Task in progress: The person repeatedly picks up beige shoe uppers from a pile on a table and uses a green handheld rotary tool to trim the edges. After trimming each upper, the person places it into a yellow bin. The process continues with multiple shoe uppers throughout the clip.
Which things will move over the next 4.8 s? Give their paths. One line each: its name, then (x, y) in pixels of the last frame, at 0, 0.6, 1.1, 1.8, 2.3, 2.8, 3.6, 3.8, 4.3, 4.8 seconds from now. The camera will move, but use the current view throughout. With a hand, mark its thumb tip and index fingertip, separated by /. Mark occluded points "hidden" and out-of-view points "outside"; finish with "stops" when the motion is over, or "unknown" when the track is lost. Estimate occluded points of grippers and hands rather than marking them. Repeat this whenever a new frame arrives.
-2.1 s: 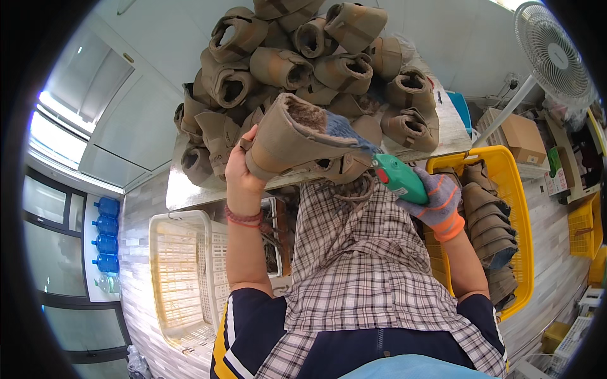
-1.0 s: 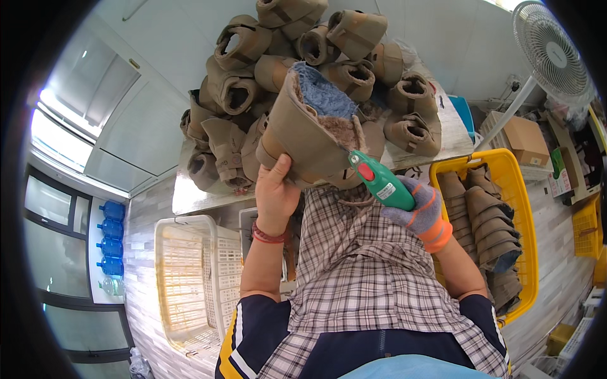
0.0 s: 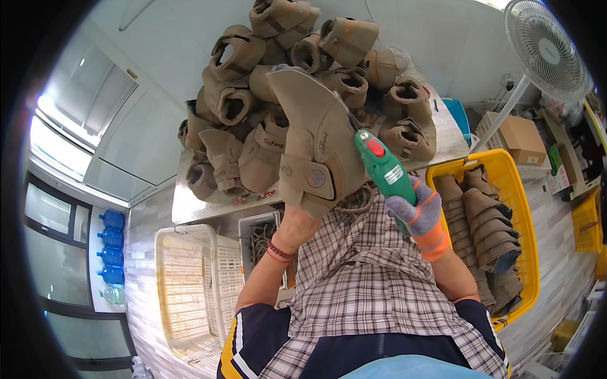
green handheld rotary trimmer: (386, 171) (387, 233) (369, 245) (379, 242) (370, 241) (367, 245) (357, 244) (353, 245) (375, 245) (375, 245)
beige fur-lined shoe upper: (318, 142) (304, 152) (320, 148) (309, 156) (232, 217) (137, 156) (173, 189) (172, 189) (176, 193) (176, 193)
beige fur-lined shoe upper: (345, 177) (345, 177) (345, 177) (345, 177) (254, 216) (143, 143) (178, 176) (177, 179) hidden hidden
left hand: (323, 202)/(337, 186) (287, 218)/(288, 212) (306, 197)/(306, 189) (299, 192)/(300, 180) (218, 225)/(224, 205) (136, 161)/(126, 156) (171, 189)/(167, 190) (162, 190)/(160, 194) (269, 195)/(271, 189) (385, 197)/(390, 194)
right hand: (387, 201)/(390, 187) (387, 251)/(395, 232) (375, 243)/(379, 229) (374, 190)/(376, 188) (380, 223)/(381, 210) (380, 257)/(381, 237) (378, 262)/(379, 237) (382, 262)/(384, 234) (492, 238)/(493, 240) (500, 253)/(493, 247)

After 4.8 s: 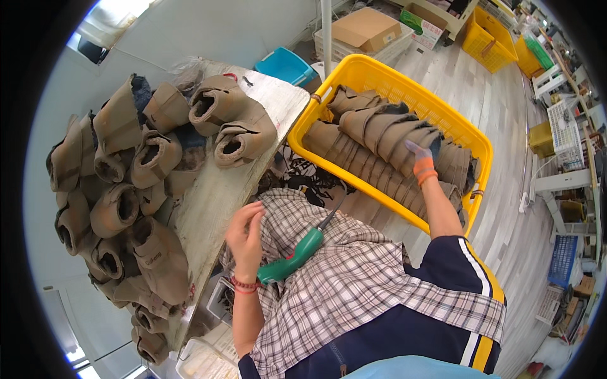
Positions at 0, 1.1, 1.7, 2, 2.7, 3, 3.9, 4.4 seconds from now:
green handheld rotary trimmer: (293, 259) (293, 259) (274, 268) (263, 240) (260, 258) (253, 270) (222, 303) (205, 307)
beige fur-lined shoe upper: (422, 147) (309, 154) (190, 274) (196, 283) (218, 272) (217, 272) (193, 293) (180, 291)
beige fur-lined shoe upper: (404, 143) (262, 192) (216, 315) (219, 319) (230, 314) (228, 313) (223, 328) (217, 329)
nested stack of beige shoe uppers: (384, 133) (393, 155) (385, 157) stops
left hand: (259, 216)/(261, 210) (244, 228)/(242, 197) (191, 342)/(182, 326) (202, 348)/(194, 335) (204, 334)/(198, 320) (203, 333)/(197, 319) (230, 344)/(210, 336) (249, 324)/(239, 323)
right hand: (417, 140)/(407, 140) (404, 153)/(416, 143) (300, 266)/(285, 243) (293, 243)/(282, 214) (298, 246)/(274, 221) (294, 258)/(268, 231) (262, 295)/(239, 265) (246, 300)/(226, 267)

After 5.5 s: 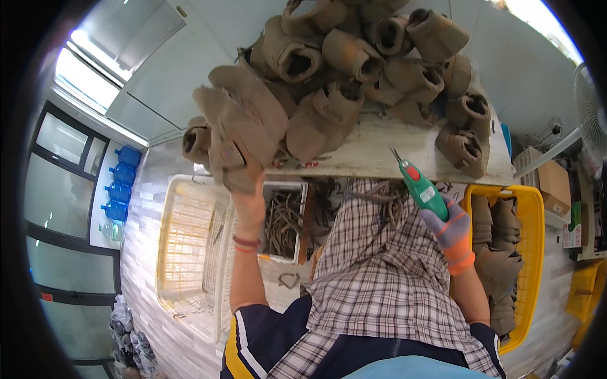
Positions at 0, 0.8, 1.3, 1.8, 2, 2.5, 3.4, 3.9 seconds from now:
green handheld rotary trimmer: (423, 190) (445, 181) (436, 195) (430, 206) (427, 206) (420, 204) (425, 190) (433, 180)
beige fur-lined shoe upper: (256, 106) (300, 1) stops
beige fur-lined shoe upper: (230, 142) outside (327, 152) (346, 162) (348, 165) (358, 151) (361, 145) (371, 168)
left hand: (263, 175)/(250, 162) outside (281, 139)/(291, 131) (305, 148)/(317, 142) (313, 146)/(329, 141) (325, 159)/(333, 140) (376, 200)/(380, 186) (361, 220)/(378, 209)
right hand: (421, 213)/(431, 199) (439, 203)/(451, 188) (430, 216)/(454, 188) (426, 227)/(448, 198) (422, 228)/(443, 199) (413, 229)/(435, 198) (418, 217)/(431, 195) (429, 208)/(438, 192)

